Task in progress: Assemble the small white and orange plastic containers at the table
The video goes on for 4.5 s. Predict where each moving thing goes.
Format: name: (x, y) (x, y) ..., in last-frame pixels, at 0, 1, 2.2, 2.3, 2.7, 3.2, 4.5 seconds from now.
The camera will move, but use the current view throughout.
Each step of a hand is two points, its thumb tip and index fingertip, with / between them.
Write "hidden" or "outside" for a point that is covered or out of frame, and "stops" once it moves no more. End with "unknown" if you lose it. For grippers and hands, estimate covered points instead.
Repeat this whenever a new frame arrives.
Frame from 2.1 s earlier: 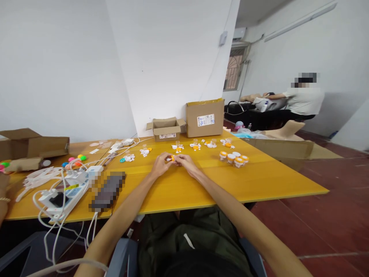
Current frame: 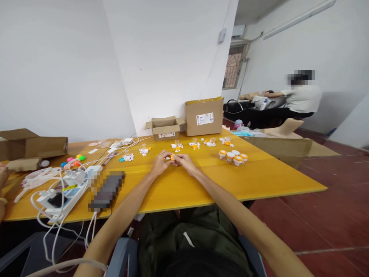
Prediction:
small white and orange plastic container: (172, 158) (158, 150) (168, 160) stops
left hand: (173, 160)/(174, 157) (163, 151)/(159, 149) (172, 165)/(170, 160) (173, 164)/(171, 160) (175, 165)/(173, 161) (175, 162)/(175, 160) (174, 162)/(175, 161)
right hand: (170, 155)/(172, 162) (162, 161)/(158, 156) (174, 161)/(173, 157) (174, 160)/(173, 156) (172, 161)/(172, 159) stops

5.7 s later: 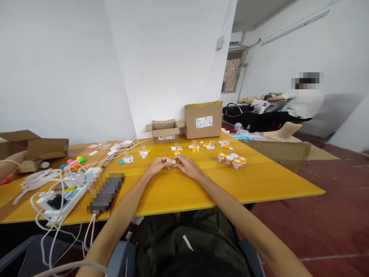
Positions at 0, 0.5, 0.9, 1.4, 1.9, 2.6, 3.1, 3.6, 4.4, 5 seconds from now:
left hand: (174, 163)/(174, 165) (174, 165)/(175, 162) (174, 166)/(174, 162) (174, 168)/(173, 163) (174, 168)/(173, 162) (175, 164)/(173, 158) (174, 160)/(173, 165) (174, 161)/(175, 162) (171, 156)/(169, 165) (173, 158)/(170, 165)

